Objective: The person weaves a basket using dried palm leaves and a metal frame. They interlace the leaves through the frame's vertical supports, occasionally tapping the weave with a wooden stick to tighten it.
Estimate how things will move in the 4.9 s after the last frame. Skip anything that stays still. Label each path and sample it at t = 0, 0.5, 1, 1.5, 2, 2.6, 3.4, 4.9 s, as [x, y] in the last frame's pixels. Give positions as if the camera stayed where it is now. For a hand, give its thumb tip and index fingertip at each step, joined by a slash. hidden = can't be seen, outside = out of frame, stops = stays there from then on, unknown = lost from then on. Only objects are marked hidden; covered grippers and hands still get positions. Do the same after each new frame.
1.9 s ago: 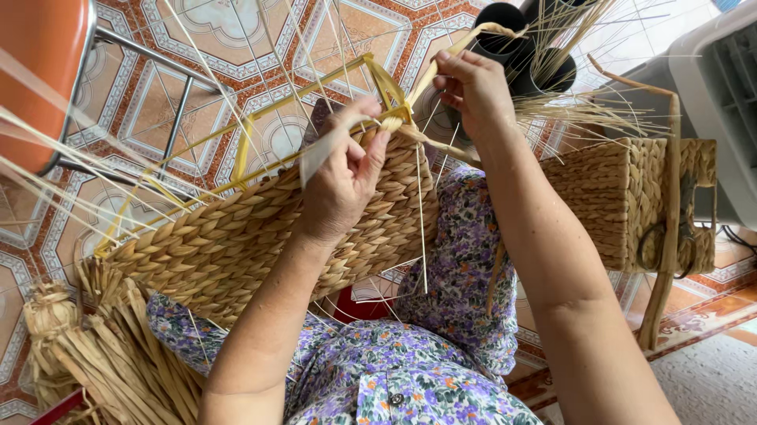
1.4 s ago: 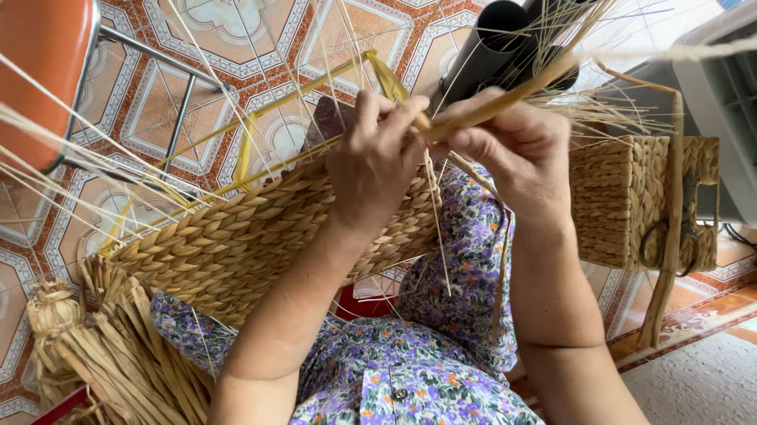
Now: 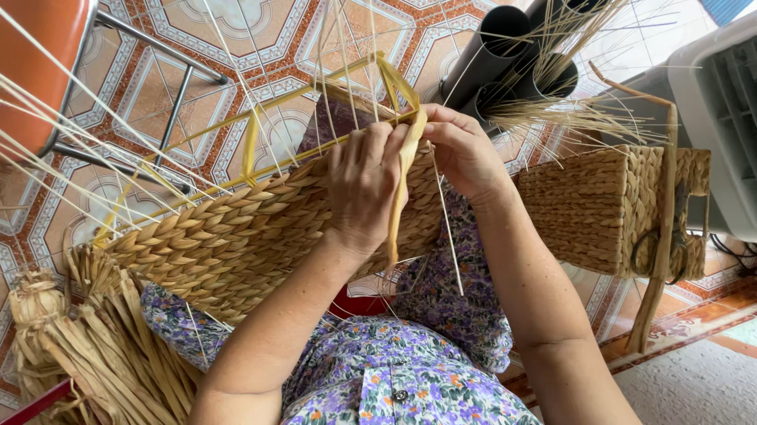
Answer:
dried palm leaf strand: [399, 189] [414, 189] [425, 190] [436, 188] [439, 187] [441, 187] [428, 179] [347, 156]
dried palm leaf strand: [349, 97] [361, 43] [361, 78] [362, 108] [404, 118] [401, 163] hidden hidden
left hand: [414, 146]/[404, 120] [396, 131]/[394, 121] [403, 128]/[391, 122] [411, 125]/[397, 124] [416, 127]/[402, 124] [399, 186]/[402, 187] [445, 251]/[419, 189] [363, 131]/[385, 104]
right hand: [428, 126]/[410, 115] [427, 128]/[405, 111] [415, 119]/[399, 117] [420, 129]/[407, 108] [419, 132]/[412, 113] [420, 136]/[416, 119] [427, 120]/[417, 96] [396, 102]/[398, 93]

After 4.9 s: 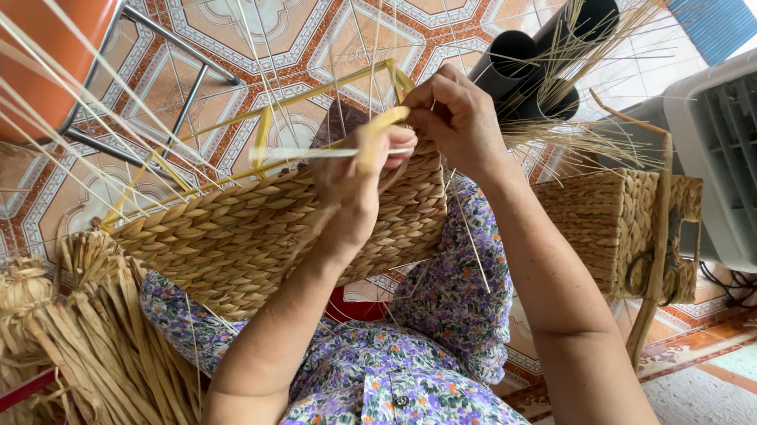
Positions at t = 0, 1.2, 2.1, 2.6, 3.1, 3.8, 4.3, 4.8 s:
woven basket on yellow metal frame: [290, 213] [285, 217] [277, 221] [282, 218] stops
dried palm leaf strand: [361, 159] [269, 200] [283, 226] hidden hidden [317, 202] [314, 282] [348, 156]
left hand: [382, 136]/[403, 112] [372, 174]/[385, 138] [390, 212]/[390, 199] [387, 197]/[374, 142] [353, 149]/[352, 162] [365, 137]/[371, 102] [340, 210]/[292, 157] [351, 208]/[311, 161]
right hand: [410, 112]/[413, 103] [444, 111]/[445, 116] [385, 134]/[386, 129] [396, 129]/[406, 121] [377, 136]/[378, 129] [385, 120]/[385, 109] [371, 130]/[364, 122] [371, 129]/[377, 124]

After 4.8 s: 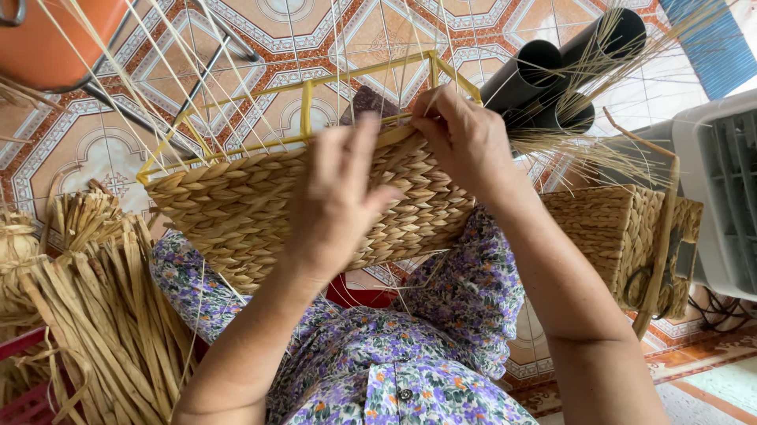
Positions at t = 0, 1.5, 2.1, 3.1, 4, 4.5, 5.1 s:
dried palm leaf strand: [390, 138] hidden hidden [417, 50] [358, 78] [327, 93] hidden
dried palm leaf strand: hidden hidden hidden hidden [210, 131] [252, 140] [224, 112]
left hand: [393, 189]/[366, 135] [365, 156]/[369, 137] [349, 152]/[355, 138] [386, 117]/[388, 114] [341, 154]/[350, 139] [344, 134]/[347, 99] [329, 141]/[313, 134]
right hand: [417, 115]/[425, 109] [394, 128]/[389, 121] [395, 142]/[393, 130] [401, 119]/[407, 108] [388, 123]/[396, 126] [374, 126]/[373, 118] [367, 137]/[367, 129]

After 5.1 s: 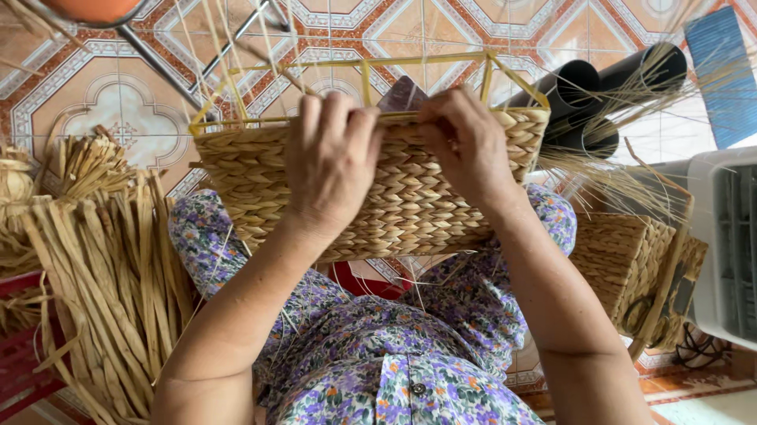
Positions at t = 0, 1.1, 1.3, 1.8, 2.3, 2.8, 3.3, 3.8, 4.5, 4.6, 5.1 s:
dried palm leaf strand: hidden [420, 157] [420, 157] [420, 157] [420, 157] [420, 157] [420, 157] [438, 143] [282, 106] [280, 117] [309, 147]
dried palm leaf strand: [284, 73] [346, 196] [346, 196] [346, 196] hidden hidden hidden hidden hidden hidden hidden
long dried palm leaf strand: hidden hidden [112, 226] [21, 332] [91, 235] [274, 191] [283, 185] [288, 183] [257, 211] [269, 207] [276, 218]
left hand: [383, 123]/[370, 112] [107, 229]/[108, 225] [139, 226]/[132, 228] outside [261, 223]/[266, 218] [420, 151]/[419, 139] [436, 139]/[433, 125] [438, 143]/[431, 122] [420, 144]/[404, 139] [408, 132]/[410, 110] [407, 162]/[411, 153]
right hand: [425, 125]/[429, 117] [505, 142]/[501, 136] [510, 168]/[504, 167] [511, 176]/[508, 175] [418, 242]/[435, 199] [468, 139]/[472, 115] [463, 156]/[472, 152] [459, 110]/[468, 109] [427, 119]/[431, 110] [431, 118]/[434, 109] [417, 121]/[416, 114]

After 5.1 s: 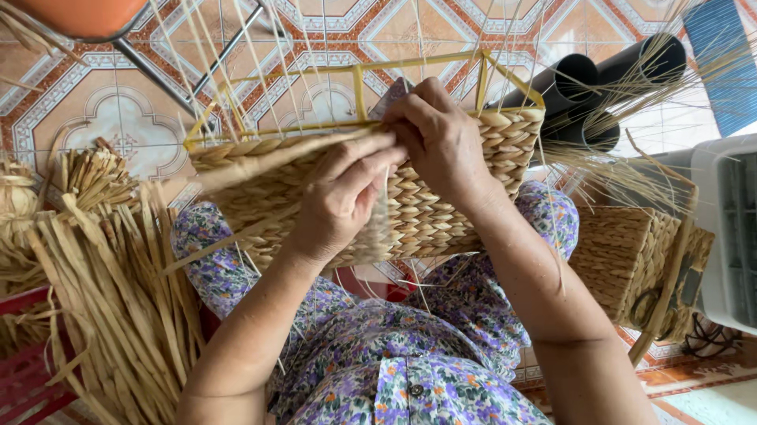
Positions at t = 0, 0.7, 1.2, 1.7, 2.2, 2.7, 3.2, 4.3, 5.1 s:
dried palm leaf strand: [290, 153] [265, 154] [240, 174] [312, 178] [379, 181] [393, 143] [387, 173] stops
long dried palm leaf strand: [260, 227] [260, 219] [188, 285] [201, 128] [238, 129] [348, 277] [291, 262] hidden [373, 120]
left hand: [389, 163]/[392, 154] [368, 150]/[370, 141] [370, 135]/[372, 133] [357, 163]/[341, 139] [368, 148]/[363, 137] [385, 127]/[380, 125] [393, 132]/[386, 122] [381, 133]/[372, 112] [367, 135]/[353, 131]
right hand: [397, 122]/[396, 115] [402, 114]/[408, 107] [418, 107]/[422, 101] [384, 124]/[387, 113] [404, 137]/[398, 122] [385, 96]/[379, 91] [396, 109]/[383, 108] [409, 102]/[393, 101] [396, 109]/[382, 104]

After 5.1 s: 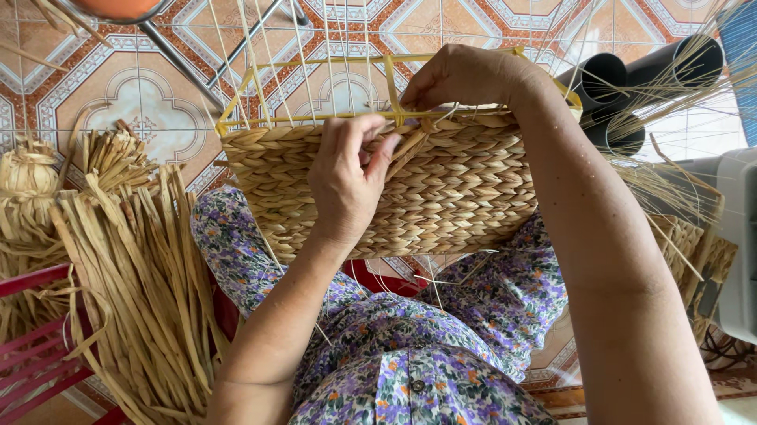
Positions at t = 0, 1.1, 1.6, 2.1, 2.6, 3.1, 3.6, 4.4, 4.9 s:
woven basket on yellow metal frame: [390, 169] [392, 176] [397, 177] [412, 188] [415, 196] [427, 200] [431, 197] [432, 192] [440, 195]
long dried palm leaf strand: [396, 118] [217, 241] [230, 219] [222, 190] [229, 207] [237, 199] [251, 190] [280, 197] [273, 205]
left hand: [391, 134]/[376, 129] [314, 169]/[317, 149] [276, 160]/[274, 159] [258, 166]/[252, 147] [268, 179]/[260, 154] [276, 176]/[277, 166] [284, 174]/[286, 163] [406, 181]/[396, 173] [420, 138]/[416, 131]
right hand: [420, 107]/[405, 101] [465, 119]/[465, 102] [507, 127]/[514, 111] [567, 172]/[575, 158] [580, 173]/[574, 172] [585, 179]/[579, 179] [582, 172]/[576, 175] [582, 187]/[577, 175] [439, 145]/[440, 129]

